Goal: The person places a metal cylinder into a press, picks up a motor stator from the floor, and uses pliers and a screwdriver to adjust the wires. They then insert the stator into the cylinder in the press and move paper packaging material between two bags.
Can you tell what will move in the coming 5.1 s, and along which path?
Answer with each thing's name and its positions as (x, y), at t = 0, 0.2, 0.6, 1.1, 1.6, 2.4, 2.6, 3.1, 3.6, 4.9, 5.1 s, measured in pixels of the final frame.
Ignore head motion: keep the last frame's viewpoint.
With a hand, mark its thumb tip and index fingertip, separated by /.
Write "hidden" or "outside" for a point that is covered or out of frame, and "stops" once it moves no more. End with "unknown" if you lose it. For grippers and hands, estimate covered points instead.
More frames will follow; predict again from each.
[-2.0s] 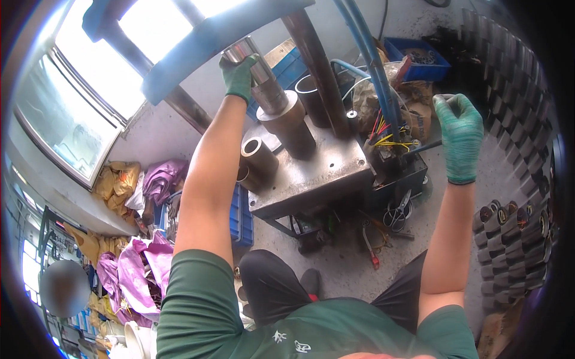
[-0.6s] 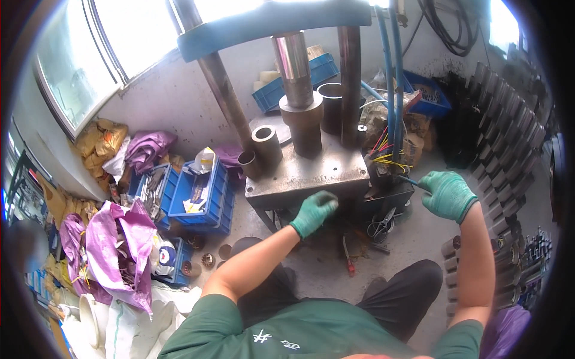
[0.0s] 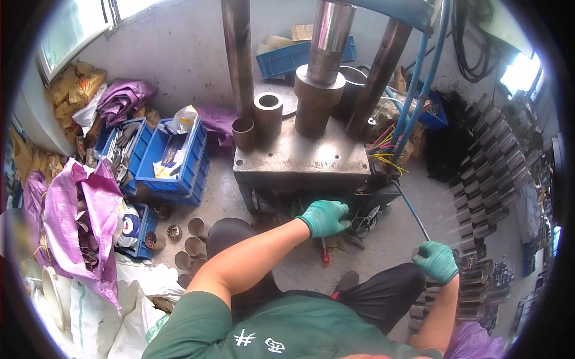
blue press lever with ball knob: (412, 213) (411, 211) (410, 209) (433, 169) (412, 208) stops
left hand: (347, 224)/(340, 216) (335, 236)/(335, 226) (338, 239)/(336, 231) (342, 249)/(340, 238) (340, 247)/(336, 237) (337, 246)/(335, 235) stops
right hand: (415, 258)/(422, 256) (416, 259)/(422, 255) (425, 252)/(421, 246) (464, 127)/(465, 124) (423, 251)/(423, 249) (427, 248)/(425, 245) (420, 258)/(421, 251) (422, 255)/(420, 251) (421, 249)/(424, 248) (430, 244)/(426, 240) (430, 246)/(425, 242)

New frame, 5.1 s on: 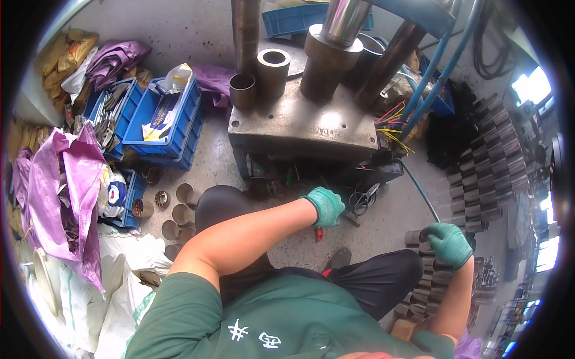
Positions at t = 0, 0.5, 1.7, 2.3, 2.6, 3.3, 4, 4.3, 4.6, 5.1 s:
shiny steel cylinder housing: (346, 20) (346, 20) (346, 20) (336, 11) (339, 22) (303, 109) (307, 111) (301, 106) (309, 96) (312, 104)
blue press lever with ball knob: (422, 192) (422, 192) (445, 150) (446, 146) (445, 150) (437, 190) stops
left hand: (333, 224)/(331, 212) (332, 224)/(331, 213) (352, 160)/(349, 153) (349, 24)/outside (346, 41)/(329, 14) (308, 105)/(306, 97) (304, 104)/(310, 89) (305, 95)/(297, 85) (292, 81)/(281, 81) (297, 91)/(297, 93)
right hand: (433, 236)/(428, 231) (433, 237)/(428, 232) (473, 110)/(479, 114) (469, 89)/(467, 109) (470, 98)/(478, 97) (374, 183)/(392, 145) (312, 153)/(325, 116) (304, 148)/(327, 111) (311, 132)/(334, 103) (315, 131)/(335, 106)

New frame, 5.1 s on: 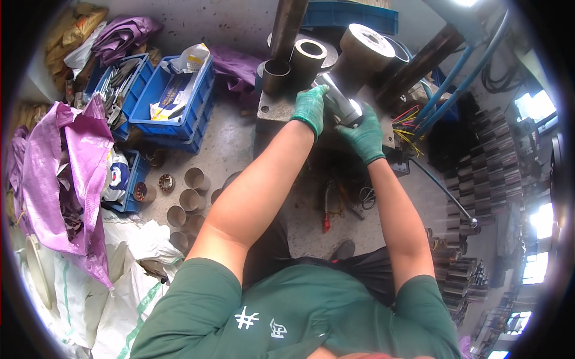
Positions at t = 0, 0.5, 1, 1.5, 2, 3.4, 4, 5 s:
shiny steel cylinder housing: (339, 99) (336, 94) (329, 91) (307, 78) (322, 80) (454, 270) (459, 297) (465, 300)
short dull steel sleeve: hidden hidden (358, 138) (421, 71) (381, 31) stops
wound motor stator with lead wires: hidden hidden hidden hidden hidden (377, 281) (377, 281) (363, 274)
left hand: (326, 84)/(324, 86) (337, 80)/(327, 81) (325, 76)/(325, 72) (284, 62)/(310, 58) (318, 69)/(318, 63) (339, 195)/(340, 192) (319, 193)/(322, 187) (297, 199)/(297, 192)
right hand: (338, 124)/(358, 103) (343, 129)/(357, 112) (348, 158)/(372, 128) (422, 90)/(404, 74) (361, 41)/(391, 37) (464, 284)/(460, 283) (477, 303)/(474, 302) (349, 278)/(363, 269)

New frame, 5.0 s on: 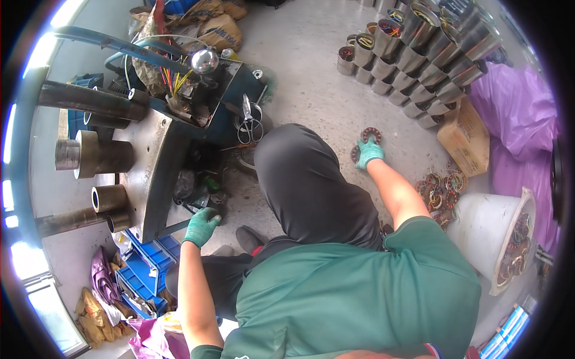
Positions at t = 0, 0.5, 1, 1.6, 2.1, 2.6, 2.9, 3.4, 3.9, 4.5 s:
wound motor stator with lead wires: (371, 136) (367, 137) (268, 111) (146, 209) (154, 192) (128, 206) (126, 221) (128, 222) (136, 210) (141, 199)
wound motor stator with lead wires: (358, 154) (353, 152) (279, 114) (157, 201) (132, 203) (130, 214) stops
left hand: (219, 218)/(216, 212) (219, 215)/(216, 208) (212, 199)/(205, 184) (195, 192)/(145, 166) (140, 201)/(122, 198) (182, 200)/(133, 184) (175, 202)/(129, 196) (171, 205)/(129, 200) (143, 198)/(165, 175) (160, 193)/(147, 182)
right hand: (359, 165)/(360, 141) (349, 161)/(358, 141) (288, 99)/(282, 99) (160, 169)/(165, 170) (177, 137)/(182, 144) (159, 156)/(153, 164) (158, 172)/(151, 160) (159, 152)/(158, 162) (177, 182)/(153, 166) (184, 169)/(173, 150)

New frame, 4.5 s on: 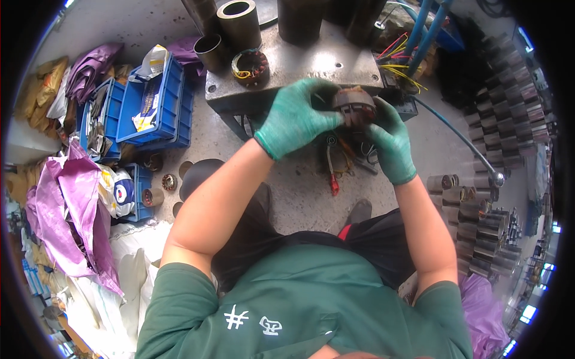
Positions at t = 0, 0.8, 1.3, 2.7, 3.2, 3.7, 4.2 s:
wound motor stator with lead wires: (354, 108) (316, 69) (321, 65) (328, 65) (324, 62) (313, 68) (322, 67)
red-handled curved metal tool: (331, 171) (332, 167) (362, 130) (320, 57) (333, 85) (365, 122) (361, 95)
left hand: (343, 118)/(336, 89) (293, 80)/(312, 51) (302, 76)/(324, 53) (326, 75)/(334, 56) (318, 70)/(332, 51) (297, 71)/(308, 48) (306, 72)/(324, 53)
right hand: (365, 129)/(368, 103) (331, 183)/(336, 180) (384, 155)/(382, 134) (343, 87)/(344, 74) (347, 101)/(346, 92) (380, 146)/(380, 128) (378, 111)/(375, 102)

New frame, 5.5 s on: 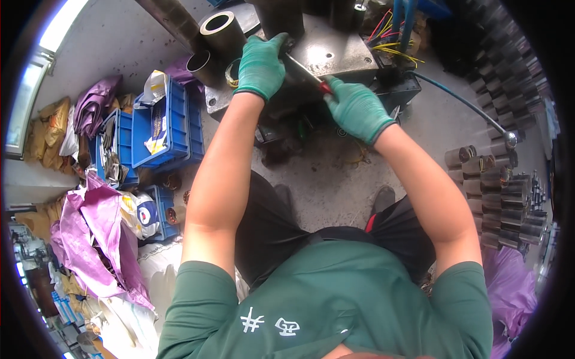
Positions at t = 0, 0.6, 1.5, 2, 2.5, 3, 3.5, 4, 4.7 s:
wound motor stator with lead wires: (282, 47) (312, 59) (307, 59) (318, 55) (322, 56) (319, 56) (316, 61) (325, 57) (302, 53)
red-handled curved metal tool: (307, 73) (321, 67) (334, 75) (337, 72) (314, 54) (326, 67) (332, 70) (327, 66) (326, 70)
left hand: (277, 57)/(284, 35) (303, 62)/(312, 45) (297, 71)/(297, 42) (308, 69)/(313, 47) (315, 66)/(321, 45) (310, 65)/(316, 44) (312, 69)/(309, 44) (314, 66)/(323, 50) (296, 60)/(304, 40)
right hand: (330, 96)/(331, 81) (333, 78)/(332, 70) (349, 92)/(348, 74) (350, 89)/(347, 75) (334, 80)/(332, 65) (348, 88)/(340, 74) (340, 78)/(337, 74) (347, 87)/(345, 76) (345, 88)/(342, 72)

